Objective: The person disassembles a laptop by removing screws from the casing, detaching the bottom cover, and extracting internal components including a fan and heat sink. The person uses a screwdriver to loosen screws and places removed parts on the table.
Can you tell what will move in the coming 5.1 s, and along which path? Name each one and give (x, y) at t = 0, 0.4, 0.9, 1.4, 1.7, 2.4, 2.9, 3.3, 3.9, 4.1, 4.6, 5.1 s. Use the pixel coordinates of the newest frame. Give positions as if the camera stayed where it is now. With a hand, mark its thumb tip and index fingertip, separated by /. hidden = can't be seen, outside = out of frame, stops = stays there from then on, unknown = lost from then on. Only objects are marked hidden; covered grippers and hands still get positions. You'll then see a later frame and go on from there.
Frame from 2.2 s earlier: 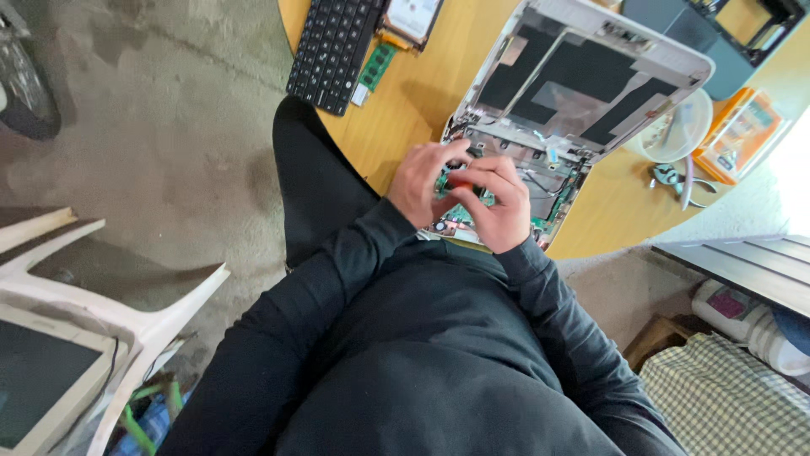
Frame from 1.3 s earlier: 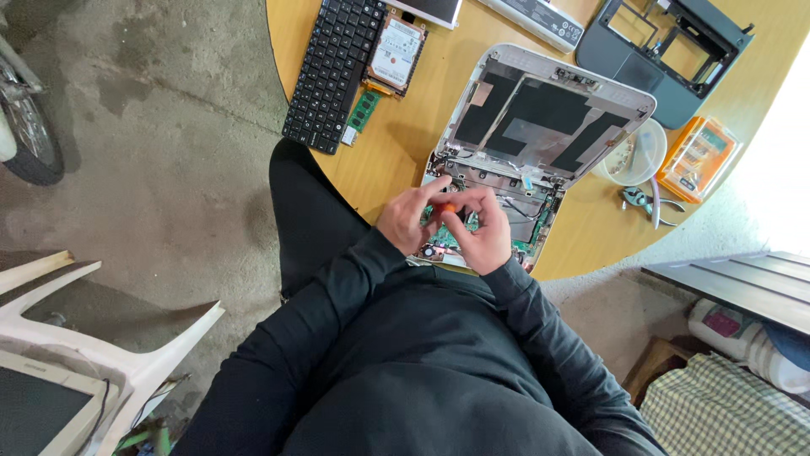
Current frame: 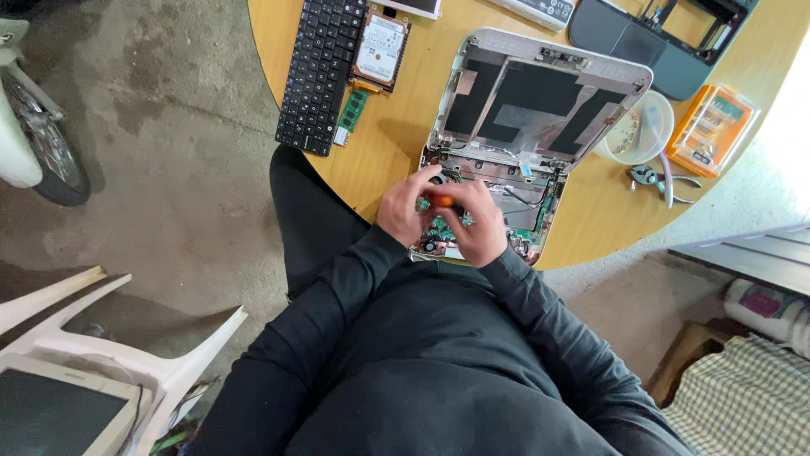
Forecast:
orange-handled screwdriver: (440, 200) (503, 194) (497, 192) (496, 188) (497, 186) (501, 197) (498, 198) (484, 194) (479, 193) (480, 194) (530, 191) (479, 196)
left hand: (451, 205)/(441, 170) (453, 189)/(444, 179) (447, 183)/(452, 175) (448, 182)/(451, 176) (449, 179)/(452, 178) (456, 182)/(454, 179) (447, 181)/(455, 176) (458, 182)/(447, 181) (461, 183)/(445, 180) (461, 182)/(446, 179) (456, 186)/(446, 180) (455, 188)/(446, 178)
right hand: (438, 207)/(438, 183) (495, 191)/(520, 181) (488, 188)/(505, 186) (486, 183)/(502, 183) (488, 183)/(502, 180) (482, 186)/(493, 189) (488, 196)/(489, 186) (475, 187)/(476, 185) (472, 186)/(474, 188) (472, 186)/(475, 188) (512, 182)/(510, 178) (470, 189)/(474, 190)

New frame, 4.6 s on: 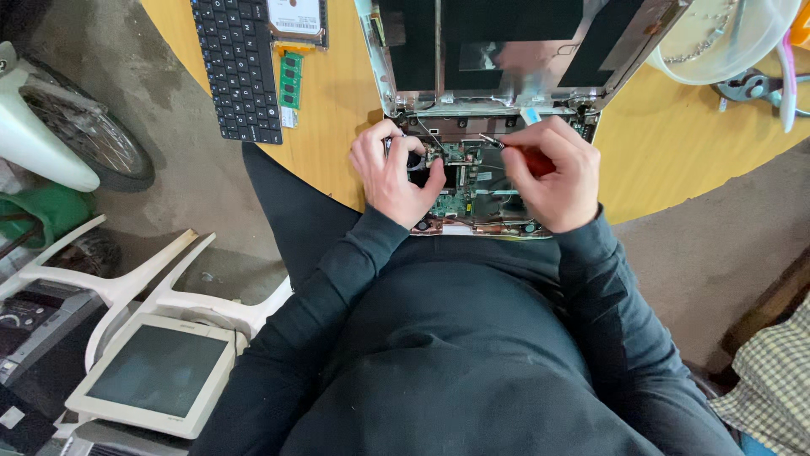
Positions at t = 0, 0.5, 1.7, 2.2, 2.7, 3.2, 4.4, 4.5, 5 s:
orange-handled screwdriver: (529, 158) (466, 168) (467, 168) (467, 168) (467, 167) (467, 165) (467, 175) (462, 177) (461, 180)
left hand: (437, 156)/(418, 156) (436, 159)/(417, 154) (440, 153)/(418, 154) (441, 152)/(417, 153) (427, 150)/(422, 147) (423, 154)/(425, 153) (415, 170)/(405, 151) (413, 169)/(402, 147) (419, 162)/(404, 141)
right hand: (503, 148)/(499, 144) (454, 159)/(458, 160) (457, 155)/(460, 163) (457, 154)/(460, 162) (459, 153)/(463, 162) (461, 153)/(464, 161) (457, 168)/(460, 166) (453, 175)/(456, 170) (450, 180)/(454, 173)

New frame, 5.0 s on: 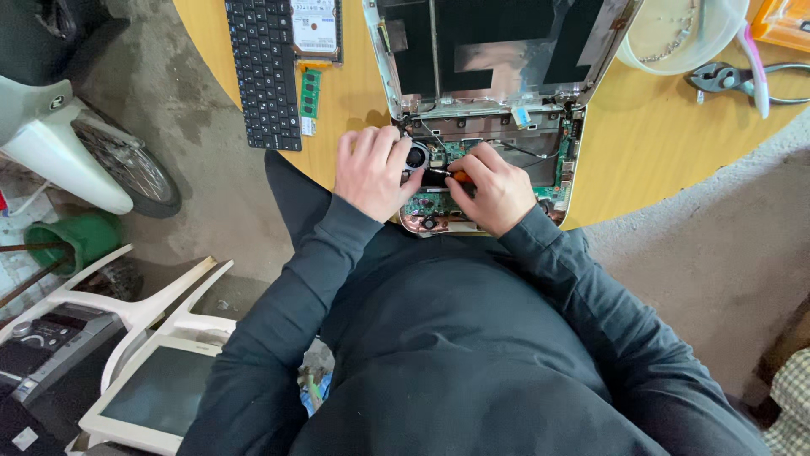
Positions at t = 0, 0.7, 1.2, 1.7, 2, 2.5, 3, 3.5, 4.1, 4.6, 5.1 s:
orange-handled screwdriver: (461, 176) (448, 174) (448, 177) (452, 194) (458, 202) (456, 206) (457, 202) (471, 204) (520, 199) (530, 188) (486, 180)
small silver cooling fan: (415, 157) (415, 157) (414, 159) (399, 176) (353, 171) (331, 124) (334, 96) stops
left hand: (422, 163)/(408, 143) (423, 167)/(413, 141) (418, 173)/(414, 145) (405, 191)/(402, 156) (373, 175)/(348, 153) (355, 129)/(310, 104) (359, 116)/(300, 75) (361, 120)/(316, 83) (426, 187)/(416, 172) (421, 151)/(414, 159) (426, 154)/(420, 161)
right hand: (450, 177)/(453, 170) (444, 177)/(444, 169) (444, 180)/(444, 172) (443, 197)/(445, 188) (445, 206)/(446, 197) (439, 209)/(439, 200) (441, 206)/(442, 196) (452, 205)/(454, 195) (502, 202)/(526, 183) (516, 187)/(542, 164) (470, 177)/(485, 173)

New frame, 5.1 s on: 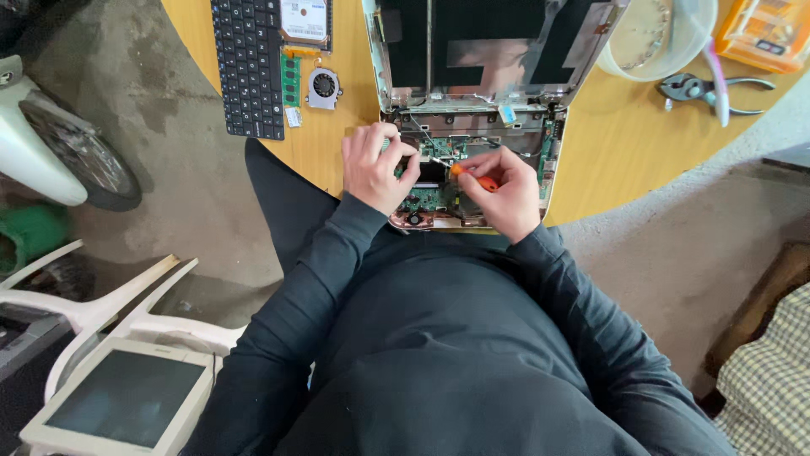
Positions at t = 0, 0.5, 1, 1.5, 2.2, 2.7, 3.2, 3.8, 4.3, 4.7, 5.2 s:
orange-handled screwdriver: (473, 177) (453, 158) (453, 158) (451, 159) stops
right hand: (458, 175)/(473, 171) (447, 158)/(444, 150) (443, 152)/(444, 151) (441, 150)/(443, 152) (442, 149)/(445, 152) (441, 149)/(445, 151) (441, 153)/(445, 156) stops

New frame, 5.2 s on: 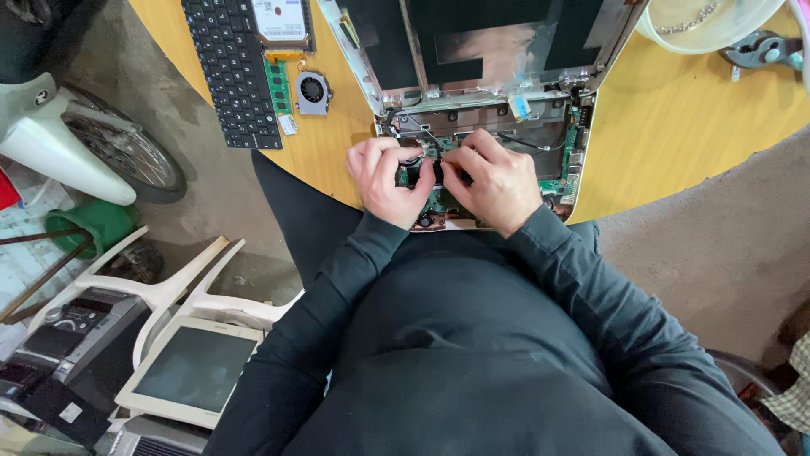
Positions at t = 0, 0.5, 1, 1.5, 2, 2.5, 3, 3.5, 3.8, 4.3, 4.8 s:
orange-handled screwdriver: (458, 170) (458, 171) (459, 170) (459, 169) (460, 171) (460, 172) (459, 173) (469, 167) (495, 171) (500, 183) (530, 157)
left hand: (425, 157)/(418, 156) (426, 155)/(420, 155) (421, 152)/(419, 155) (419, 151)/(415, 161) (418, 150)/(414, 160) (413, 151)/(409, 158) (397, 153)/(399, 155) (402, 161)/(401, 163) (394, 170)/(384, 175) (424, 167)/(416, 167) (440, 167)/(420, 160)
right hand: (446, 160)/(450, 162) (447, 159)/(449, 162) (447, 158)/(450, 162) (447, 157)/(450, 161) (448, 156)/(453, 163) (447, 159)/(454, 164) (438, 170)/(440, 153) (449, 163)/(450, 154) (471, 170)/(480, 160) (479, 185)/(491, 167) (526, 135)/(526, 146)

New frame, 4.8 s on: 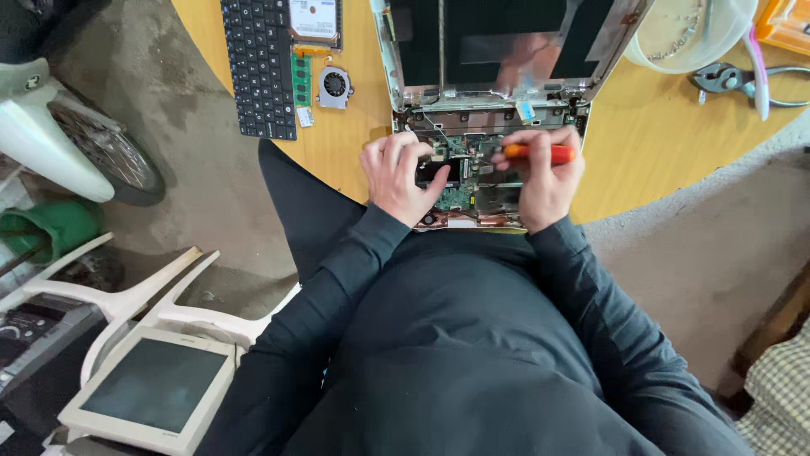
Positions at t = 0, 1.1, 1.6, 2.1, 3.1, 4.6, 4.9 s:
orange-handled screwdriver: (534, 153) (485, 169) (484, 171) (485, 173) (463, 179) (448, 185) (445, 184)
left hand: (448, 163)/(431, 154) (451, 161)/(425, 142) (452, 162)/(424, 145) (451, 163)/(424, 148) (432, 161)/(422, 148) stops
right hand: (532, 132)/(530, 144) (453, 164)/(468, 164) (454, 167)/(467, 167) (453, 168)/(466, 169) (435, 171)/(445, 173) (429, 176)/(433, 177) (428, 176)/(430, 176)

